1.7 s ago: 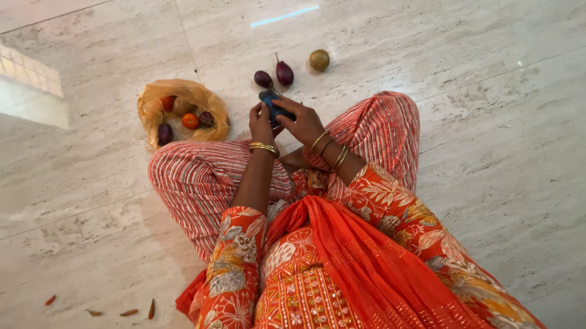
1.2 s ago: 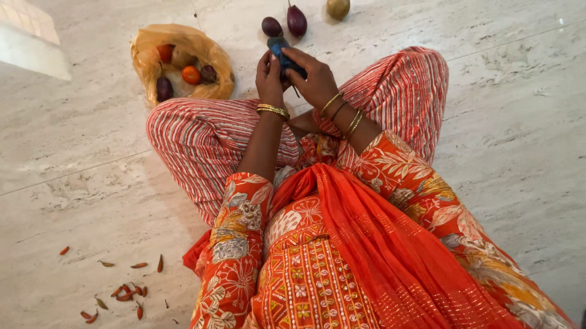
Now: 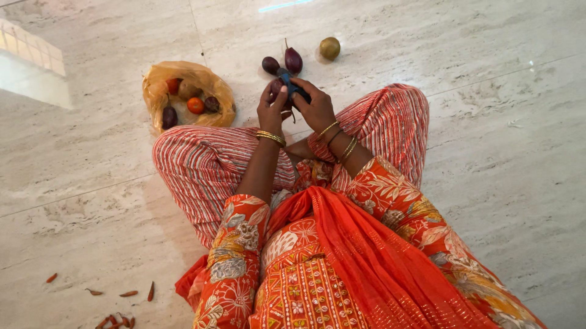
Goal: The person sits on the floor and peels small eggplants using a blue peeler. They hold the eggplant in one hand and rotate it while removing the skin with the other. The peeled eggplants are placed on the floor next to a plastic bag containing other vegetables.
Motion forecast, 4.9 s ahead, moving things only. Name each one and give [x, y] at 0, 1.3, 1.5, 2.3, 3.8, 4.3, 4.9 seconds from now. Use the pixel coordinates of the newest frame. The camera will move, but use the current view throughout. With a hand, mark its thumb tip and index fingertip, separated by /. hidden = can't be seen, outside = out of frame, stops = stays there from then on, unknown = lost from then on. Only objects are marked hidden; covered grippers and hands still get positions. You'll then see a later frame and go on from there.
folded blue cloth: [293, 86] [291, 84] [278, 93] [283, 93] [281, 85] [280, 88] [297, 84]
left hand: [283, 88]/[276, 81] [283, 91]/[276, 85] [267, 90]/[263, 85] [270, 91]/[276, 91] [271, 90]/[273, 88] [271, 93]/[269, 89] [279, 92]/[279, 93]
right hand: [294, 95]/[293, 79] [295, 95]/[293, 80] [287, 106]/[281, 89] [290, 104]/[284, 90] [293, 98]/[284, 84] [280, 101]/[279, 84] [301, 89]/[298, 79]

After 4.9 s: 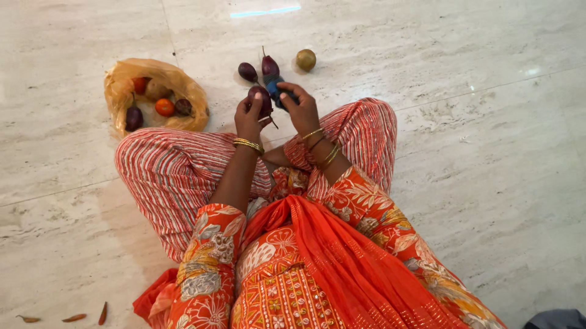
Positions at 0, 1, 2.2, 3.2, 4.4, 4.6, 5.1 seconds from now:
small purple eggplant: [260, 101] [254, 107] [272, 100] [268, 105] [261, 110] [270, 109] [256, 108]
folded blue cloth: [277, 90] [260, 103] [278, 92] [273, 94] [263, 99] [271, 93] [264, 100]
left hand: [257, 96]/[256, 97] [252, 96]/[254, 93] [274, 96]/[266, 87] [259, 92]/[260, 92] [256, 95]/[262, 92] [262, 96]/[266, 92] [250, 97]/[254, 92]
right hand: [281, 95]/[278, 85] [267, 113]/[262, 93] [285, 95]/[279, 85] [276, 104]/[274, 87] [271, 107]/[264, 88] [279, 98]/[272, 86] [268, 111]/[263, 94]

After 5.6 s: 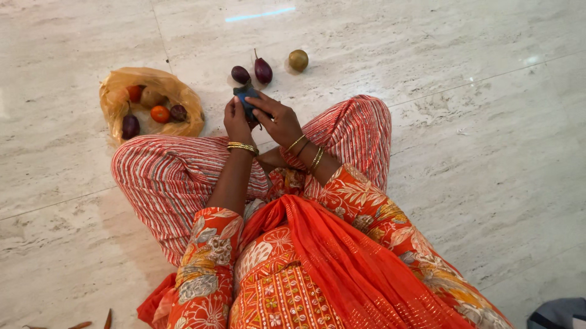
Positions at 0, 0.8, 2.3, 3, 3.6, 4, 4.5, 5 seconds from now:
folded blue cloth: [248, 101] [244, 99] [257, 103] [255, 101] [257, 98] [253, 96] [255, 89] [252, 95]
left hand: [235, 100]/[241, 98] [233, 98]/[238, 93] [245, 98]/[245, 100] [240, 97]/[242, 98] [250, 99]/[245, 99] [250, 99]/[243, 99] [253, 100]/[246, 95] [240, 100]/[238, 99]
right hand: [255, 112]/[249, 97] [251, 114]/[244, 96] [258, 113]/[255, 94] [257, 115]/[253, 94] [260, 108]/[258, 93] [260, 112]/[252, 91] [262, 98]/[258, 85] [253, 112]/[251, 93]

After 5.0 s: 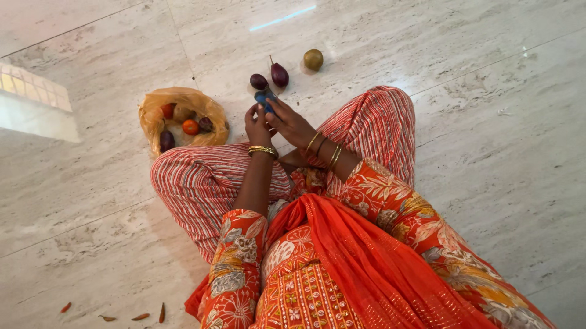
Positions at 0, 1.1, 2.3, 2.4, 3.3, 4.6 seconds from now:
small purple eggplant: [265, 117] [277, 113] [272, 121] [275, 118] [282, 121] [261, 124]
folded blue cloth: [266, 101] [276, 96] [268, 102] [273, 98] [281, 101] [243, 107]
left hand: [260, 106]/[259, 105] [269, 105]/[268, 101] [262, 107]/[267, 109] [267, 106]/[271, 106] [274, 108]/[277, 110] [245, 115]/[258, 112]
right hand: [268, 117]/[267, 99] [285, 106]/[279, 96] [279, 114]/[274, 103] [282, 106]/[276, 99] [287, 104]/[283, 99] [251, 135]/[247, 108]

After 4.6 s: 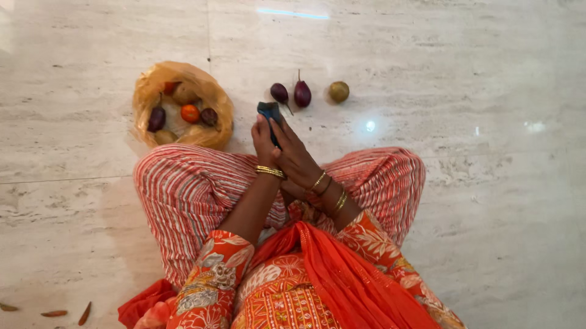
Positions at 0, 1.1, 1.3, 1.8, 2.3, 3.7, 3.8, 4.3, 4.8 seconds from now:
small purple eggplant: [268, 130] [260, 117] [270, 119] [289, 120] [290, 127] [287, 127] [288, 127] [295, 122] [267, 123]
folded blue cloth: [271, 117] [272, 111] [281, 112] [298, 107] [295, 109] [288, 105] [289, 105] [298, 98] [273, 105]
left hand: [256, 117]/[268, 115] [256, 108]/[256, 107] [268, 109]/[267, 108] [287, 111]/[285, 110] [280, 112]/[283, 114] [281, 111]/[285, 114] [282, 110]/[287, 116] [287, 105]/[296, 108] [253, 109]/[268, 110]
right hand: [272, 151]/[272, 118] [278, 126]/[272, 114] [290, 120]/[282, 114] [300, 113]/[297, 103] [295, 117]/[294, 102] [294, 113]/[288, 101] [292, 114]/[289, 102] [303, 110]/[298, 97] [278, 122]/[273, 106]

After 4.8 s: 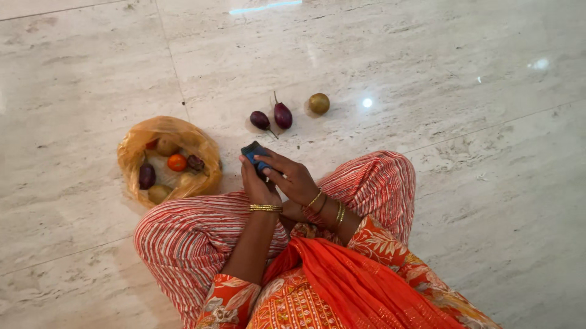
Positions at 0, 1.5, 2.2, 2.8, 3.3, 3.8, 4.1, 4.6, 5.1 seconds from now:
small purple eggplant: [257, 168] [269, 164] [271, 155] [269, 161] [255, 158] [267, 156] [269, 159] [251, 157] [278, 161]
folded blue cloth: [258, 157] [270, 148] [280, 142] [275, 141] [266, 151] [275, 145] [273, 141] [262, 152] [278, 140]
left hand: [240, 159]/[256, 154] [260, 152]/[269, 151] [278, 154]/[267, 143] [265, 149]/[265, 145] [255, 149]/[244, 145] [267, 152]/[258, 144] [271, 152]/[264, 143] [251, 151]/[245, 145] [271, 153]/[273, 144]
right hand: [266, 173]/[259, 157] [285, 161]/[270, 146] [293, 152]/[280, 144] [281, 161]/[277, 139] [277, 166]/[268, 148] [289, 152]/[277, 141] [285, 159]/[277, 141] [271, 171]/[263, 151] [290, 153]/[280, 138]

